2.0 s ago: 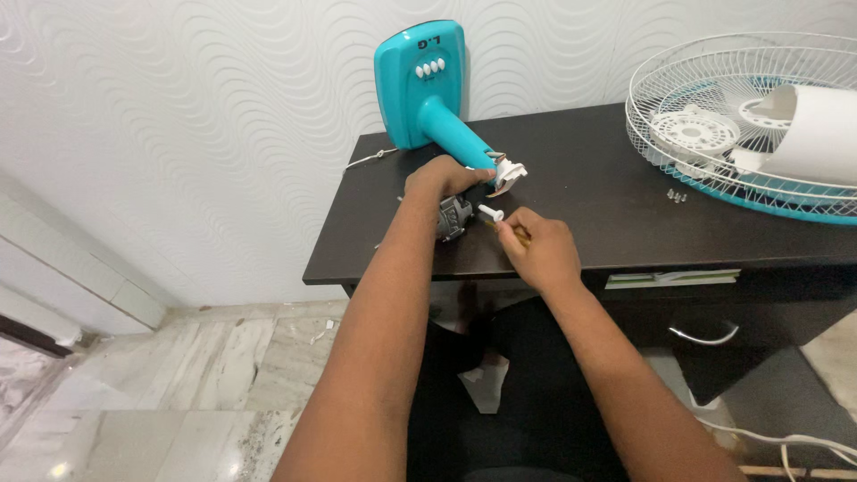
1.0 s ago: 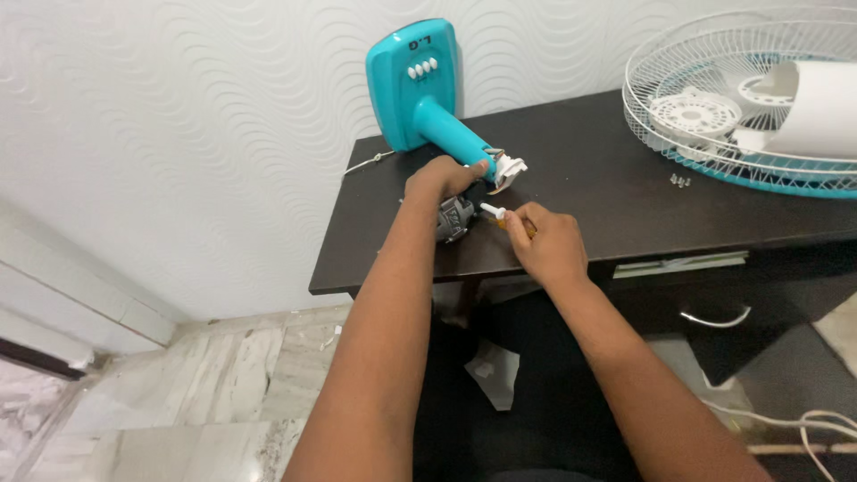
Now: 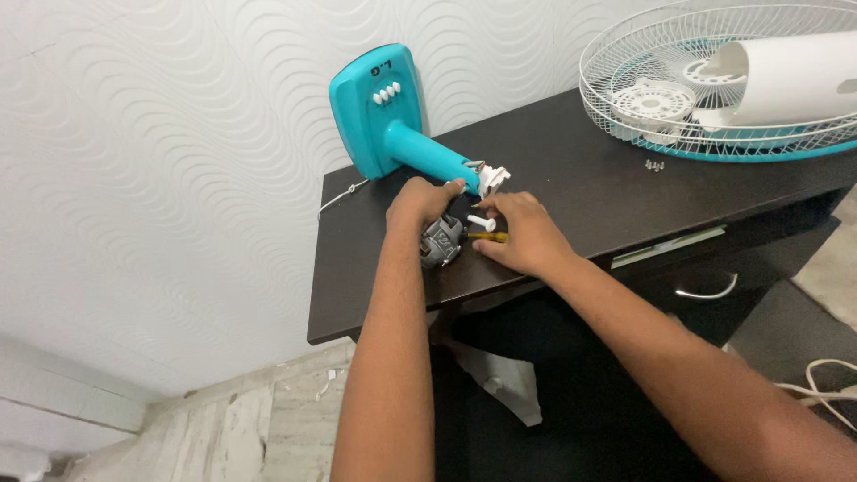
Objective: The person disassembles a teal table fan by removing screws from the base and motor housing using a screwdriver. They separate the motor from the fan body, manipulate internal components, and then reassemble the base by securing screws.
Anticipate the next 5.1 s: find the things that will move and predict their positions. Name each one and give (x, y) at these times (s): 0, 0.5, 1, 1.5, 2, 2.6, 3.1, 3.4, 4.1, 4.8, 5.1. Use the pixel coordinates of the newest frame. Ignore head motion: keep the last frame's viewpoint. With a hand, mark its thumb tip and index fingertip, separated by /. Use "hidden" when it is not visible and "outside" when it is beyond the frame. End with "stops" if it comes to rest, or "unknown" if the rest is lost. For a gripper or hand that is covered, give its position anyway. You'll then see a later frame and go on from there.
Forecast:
left hand: (462, 185)/(432, 203) (450, 181)/(430, 201) (450, 185)/(429, 205) (463, 185)/(438, 192) (462, 183)/(438, 203) (460, 184)/(437, 188) (456, 183)/(436, 191) (452, 185)/(434, 191) (442, 184)/(428, 192) stops
right hand: (480, 246)/(486, 210) (461, 228)/(469, 201) (467, 231)/(478, 207) (468, 230)/(481, 207) (469, 224)/(481, 206) (470, 223)/(482, 219) (472, 220)/(480, 215) (470, 222)/(479, 209) (493, 227)/(504, 226) stops

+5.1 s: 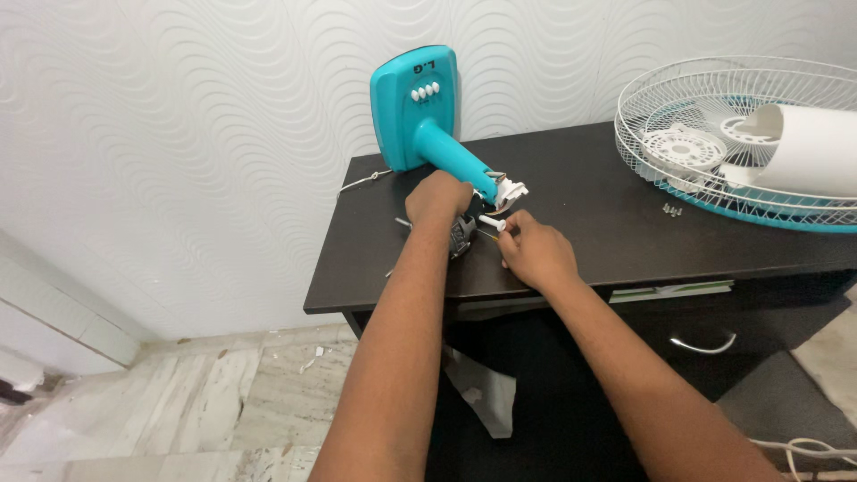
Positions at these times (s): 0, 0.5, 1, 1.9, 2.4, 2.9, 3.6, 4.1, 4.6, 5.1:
yellow-handled screwdriver: (499, 240) (499, 238) (504, 242) (511, 235) (515, 235) (513, 235) (513, 238) (508, 238) (511, 243) (521, 249)
left hand: (465, 187)/(452, 194) (479, 165)/(456, 197) (475, 185)/(455, 192) (472, 184)/(452, 194) (475, 181)/(454, 192) (472, 182)/(451, 195) (472, 184)/(455, 194) (478, 182)/(454, 197) (482, 185)/(458, 196) (496, 186)/(459, 194)

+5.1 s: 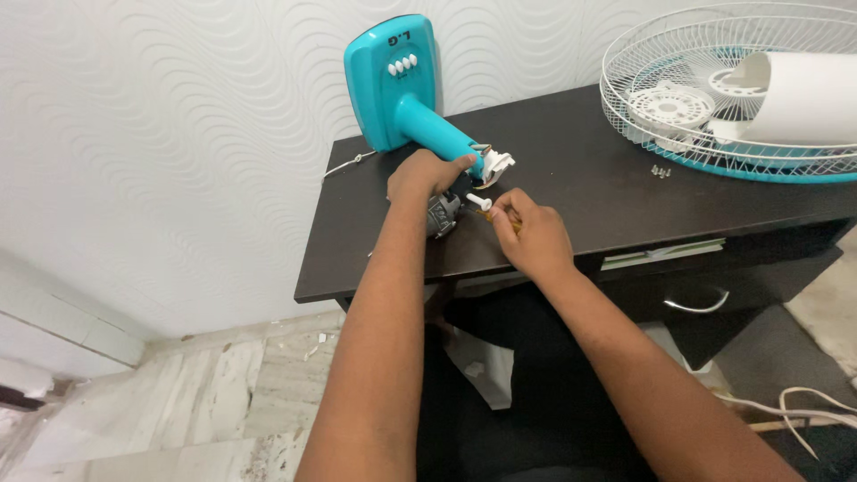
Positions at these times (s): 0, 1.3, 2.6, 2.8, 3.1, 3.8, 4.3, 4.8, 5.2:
yellow-handled screwdriver: (505, 221) (490, 234) (492, 218) (494, 220) (492, 223) stops
right hand: (492, 209)/(499, 206) (486, 236)/(485, 227) (484, 221)/(482, 207) (486, 221)/(483, 206) (486, 222)/(485, 210) (488, 228)/(490, 218) (486, 227)/(492, 218) (487, 226)/(492, 219) (482, 233)/(489, 216)

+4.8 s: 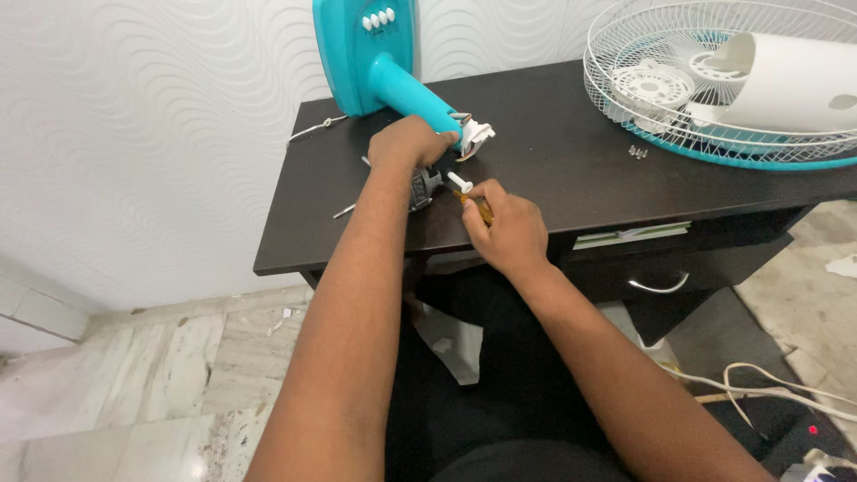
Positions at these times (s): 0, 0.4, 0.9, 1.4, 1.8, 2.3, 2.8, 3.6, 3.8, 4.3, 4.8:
yellow-handled screwdriver: (473, 204) (473, 205) (472, 203) (479, 203) (471, 202) (479, 200) (474, 199) (475, 208) (477, 201) (462, 166) (469, 160)
left hand: (455, 136)/(431, 144) (457, 138)/(430, 142) (455, 137)/(431, 143) (453, 138)/(430, 142) (452, 136)/(432, 136) (453, 135)/(428, 142) (450, 114)/(427, 135) (454, 136)/(433, 142) stops
right hand: (467, 202)/(473, 195) (463, 208)/(470, 191) (463, 207)/(475, 194) (467, 198)/(480, 189) (458, 203)/(471, 185) (465, 197)/(478, 189) (466, 186)/(478, 192) (459, 204)/(464, 196) (465, 204)/(469, 198) (446, 168)/(457, 157) (454, 159)/(464, 156)

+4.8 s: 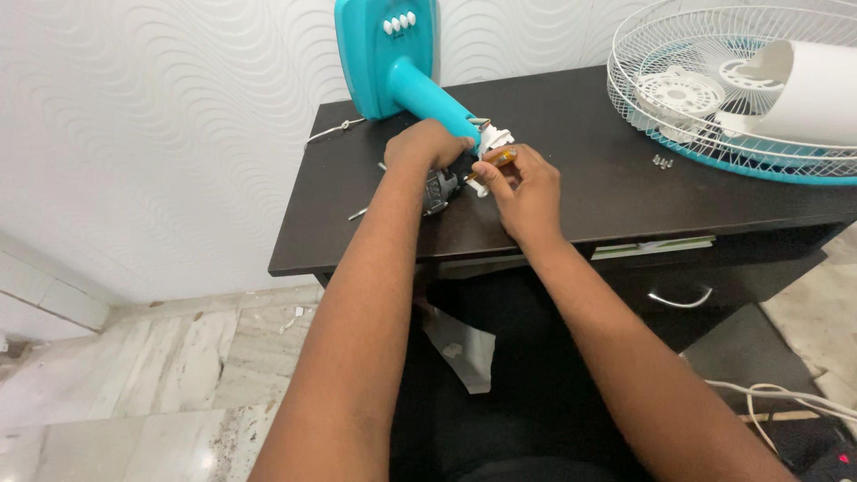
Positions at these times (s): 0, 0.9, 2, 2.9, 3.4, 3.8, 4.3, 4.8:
grey metal fan motor: (438, 190) (425, 193) (428, 178) (415, 195) (415, 196) (404, 193) (404, 200) (407, 203)
yellow-handled screwdriver: (490, 165) (513, 157) (500, 153) (488, 174) (459, 153) (432, 117) (430, 121) (434, 135)
left hand: (472, 141)/(446, 146) (478, 134)/(451, 148) (446, 108)/(454, 127) (373, 129)/(414, 145) (376, 129)/(409, 148) (366, 124)/(405, 148) (352, 131)/(369, 147) (351, 141)/(387, 145)
right hand: (475, 164)/(485, 160) (519, 135)/(507, 152) (474, 152)/(467, 156) (471, 161)/(456, 170) (437, 150)/(432, 147) (412, 128)/(409, 134) (409, 125)/(409, 132) (413, 139)/(412, 147)

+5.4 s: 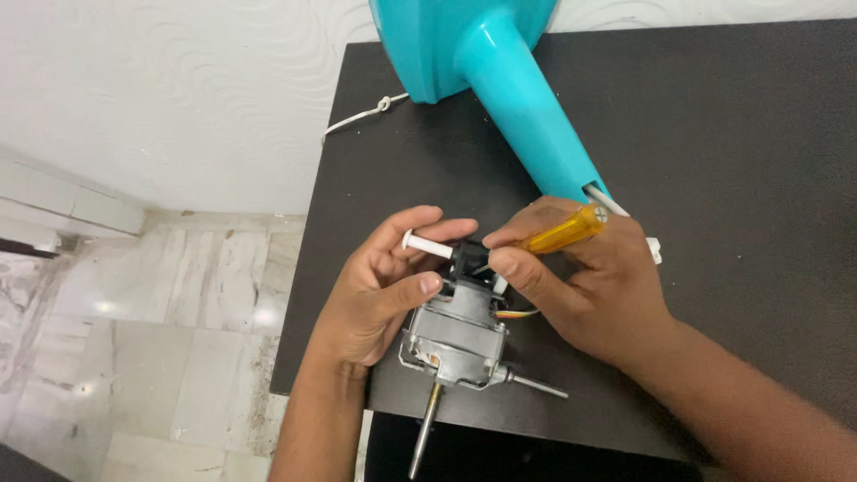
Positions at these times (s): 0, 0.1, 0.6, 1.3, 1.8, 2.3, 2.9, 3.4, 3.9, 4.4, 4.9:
grey metal fan motor: (455, 332) (457, 334) (463, 330) (468, 333) (469, 321) (474, 326) (480, 340) stops
yellow-handled screwdriver: (549, 238) (549, 238) (565, 254) (565, 301) (571, 305) (576, 303) (565, 283) (578, 302) (583, 297) (558, 261) (559, 266)
left hand: (440, 279)/(440, 214) (444, 278)/(446, 214) (454, 276)/(441, 237) (457, 293)/(450, 244) (461, 295)/(461, 246) (464, 307)/(466, 266) (466, 319)/(472, 276) (474, 319)/(478, 285) (472, 311)/(455, 294) (464, 300)/(455, 288) (459, 296)/(456, 282)
right hand: (492, 262)/(495, 249) (495, 263)/(495, 247) (521, 260)/(513, 241) (511, 301)/(517, 277) (524, 306)/(520, 287) (530, 313)/(529, 290) (520, 287)/(530, 269) (529, 320)/(529, 292) (530, 302)/(532, 282) (528, 277)/(517, 259) (522, 281)/(518, 259)

